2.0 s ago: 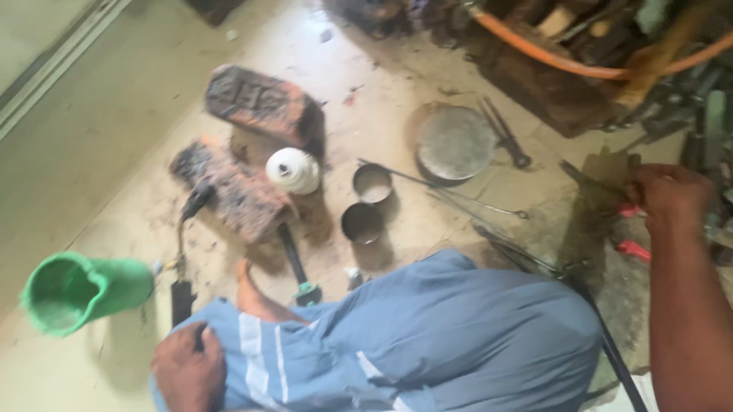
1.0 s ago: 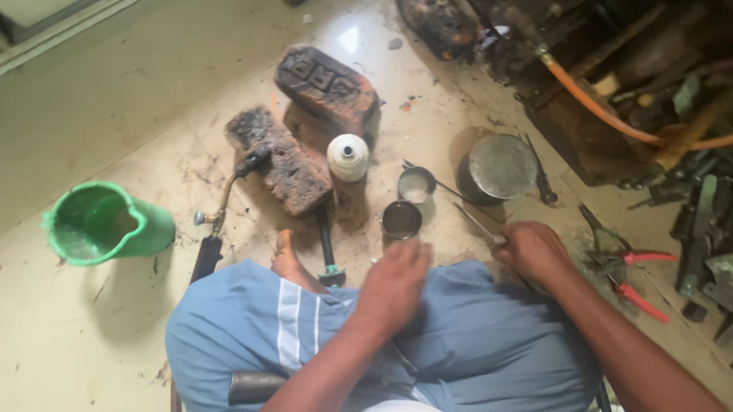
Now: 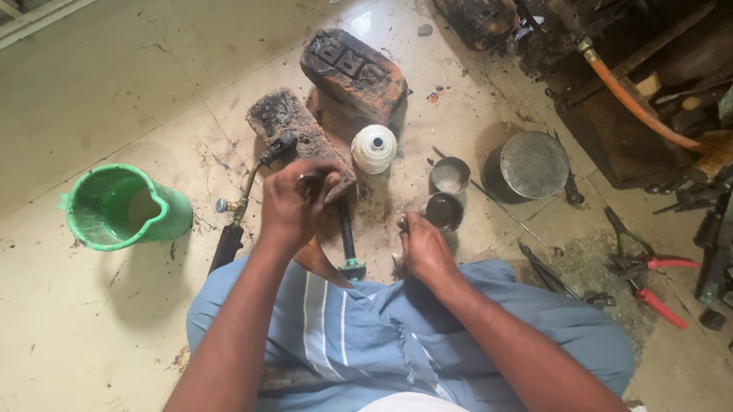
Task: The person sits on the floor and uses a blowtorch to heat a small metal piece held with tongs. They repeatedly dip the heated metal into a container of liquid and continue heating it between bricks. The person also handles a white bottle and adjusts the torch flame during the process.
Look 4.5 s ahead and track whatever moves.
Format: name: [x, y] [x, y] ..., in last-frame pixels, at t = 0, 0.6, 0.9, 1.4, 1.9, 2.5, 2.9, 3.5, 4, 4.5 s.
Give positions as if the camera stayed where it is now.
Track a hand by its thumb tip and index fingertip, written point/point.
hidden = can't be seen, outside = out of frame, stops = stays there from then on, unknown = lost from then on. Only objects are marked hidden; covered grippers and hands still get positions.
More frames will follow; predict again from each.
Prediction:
long metal tweezers: [312, 179] [364, 133] [363, 140] [364, 139] [357, 109] [356, 86] [354, 74] [359, 78] [363, 80] hidden
small dark metal block: [403, 222] [397, 248] [397, 250] [398, 251] [389, 201] [387, 187] [387, 187] [382, 179] stops
left hand: [340, 175]/[338, 166] [377, 132]/[374, 124] [379, 142]/[375, 133] [370, 139]/[374, 135] [364, 108]/[366, 111] [361, 88]/[357, 90] [360, 68]/[354, 70] [365, 73]/[359, 71] [371, 81]/[364, 79] [381, 132]/[386, 124]
right hand: [404, 231]/[406, 221] [399, 257]/[400, 245] [400, 258]/[399, 247] [394, 256]/[399, 242] [386, 202]/[393, 200] [389, 199]/[394, 184] [387, 198]/[394, 185] [373, 184]/[397, 172] [373, 207]/[397, 186] [396, 257]/[395, 251]

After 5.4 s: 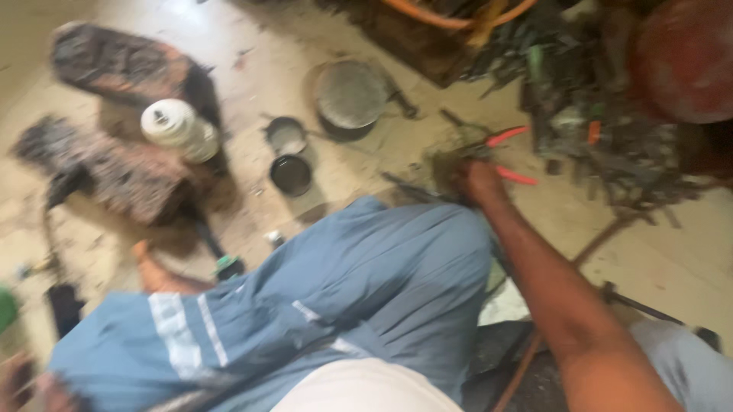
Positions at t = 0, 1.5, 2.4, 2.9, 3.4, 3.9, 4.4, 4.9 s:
small conical metal tip: [275, 239] hidden [309, 158] [302, 148] [167, 92] [168, 104] [174, 105] [150, 108]
left hand: [52, 355]/[36, 344] [93, 339]/[85, 330] stops
right hand: [459, 171]/[465, 169] [309, 171]/[304, 174] [309, 161]/[307, 150] [313, 145]/[302, 143] [181, 82]/[168, 82] [180, 84]/[169, 91] [191, 78]/[197, 87] [167, 66]/[163, 50]

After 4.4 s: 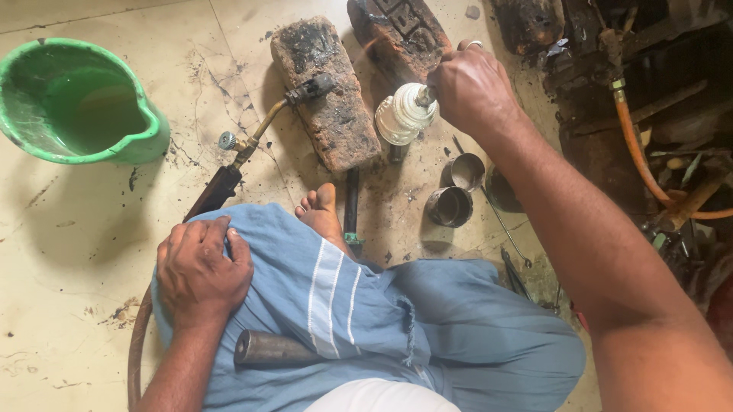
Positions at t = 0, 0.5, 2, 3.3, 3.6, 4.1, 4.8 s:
left hand: [232, 233]/[227, 220] [232, 232]/[224, 223] [238, 255]/[218, 239] [230, 229]/[208, 222] stops
right hand: [448, 84]/[443, 92] [461, 72]/[465, 57] [462, 267]/[464, 247] [425, 81]/[419, 81] [425, 85]/[420, 79] [427, 76]/[428, 80] [425, 73]/[427, 81]

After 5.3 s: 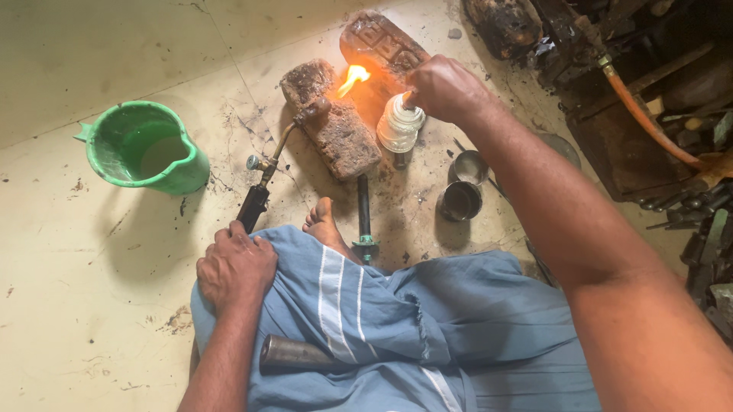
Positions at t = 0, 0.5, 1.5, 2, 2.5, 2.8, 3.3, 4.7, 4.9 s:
gas blowtorch: [269, 169] [263, 166] [194, 175] [214, 182] stops
left hand: [257, 239]/[237, 233] [254, 221]/[236, 207] [214, 232]/[188, 245] [227, 234]/[198, 250] stops
right hand: [411, 96]/[414, 89] [478, 232]/[479, 219] [435, 121]/[431, 107] [403, 100]/[401, 84] [408, 91]/[402, 87] [408, 90]/[402, 89] [432, 82]/[432, 67] [403, 106]/[403, 83] [402, 105]/[402, 82]

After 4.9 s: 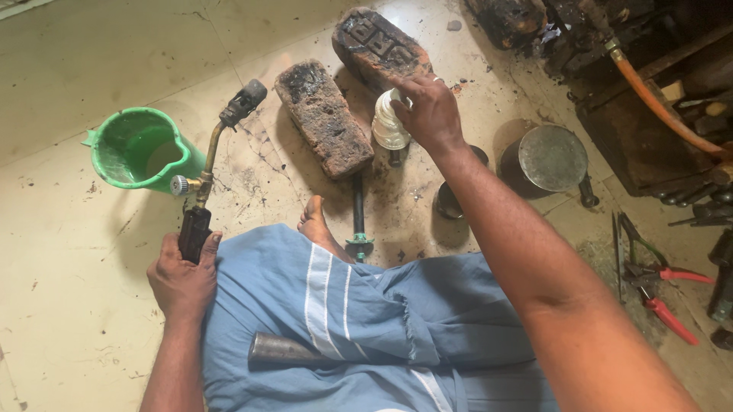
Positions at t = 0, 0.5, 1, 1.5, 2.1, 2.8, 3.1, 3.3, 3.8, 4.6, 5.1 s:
gas blowtorch: [206, 182] [206, 182] [203, 184] [213, 173] [221, 195] [222, 195] [229, 196] stops
left hand: [220, 235]/[195, 247] [222, 234]/[195, 248] [220, 235]/[192, 245] [221, 233]/[188, 242] [221, 249]/[189, 243] [226, 248]/[198, 256] stops
right hand: [394, 101]/[392, 78] [428, 112]/[433, 94] [418, 85]/[412, 85] [437, 218]/[437, 210] [417, 278]/[414, 271] [428, 129]/[429, 102] [402, 102]/[401, 64] [398, 104]/[398, 70] [400, 103]/[398, 73] [399, 101]/[395, 79] [400, 102]/[397, 79]

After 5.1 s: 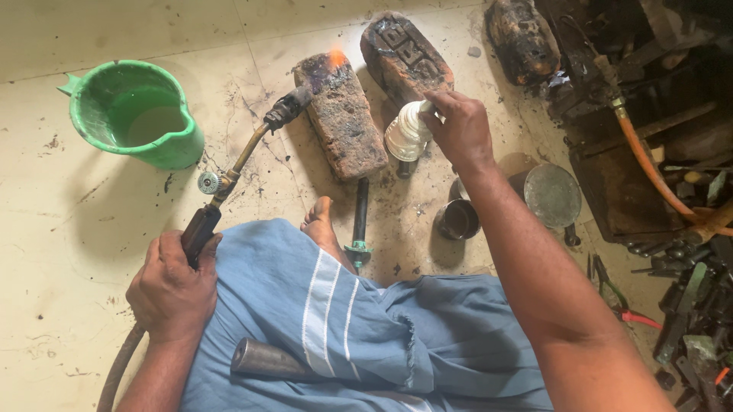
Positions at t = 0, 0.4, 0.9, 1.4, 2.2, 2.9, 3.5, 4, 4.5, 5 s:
gas blowtorch: [228, 181] [228, 180] [222, 176] [212, 177] [206, 178] [214, 179] [229, 187] [232, 176] [227, 190] [227, 190]
left hand: [219, 237]/[182, 243] [218, 237]/[182, 241] [215, 236]/[179, 241] [205, 240]/[166, 242] [198, 242]/[162, 240] [208, 243]/[175, 245] [214, 243]/[188, 244] [214, 234]/[191, 242] [216, 240]/[186, 234] [215, 242]/[184, 244]
right hand: [423, 115]/[425, 91] [422, 121]/[442, 84] [385, 294]/[383, 277] [389, 289]/[387, 276] [394, 295]/[389, 278] [448, 244]/[449, 240] [436, 116]/[432, 86] [434, 107]/[429, 91] [443, 91]/[428, 85] [434, 102]/[423, 97]

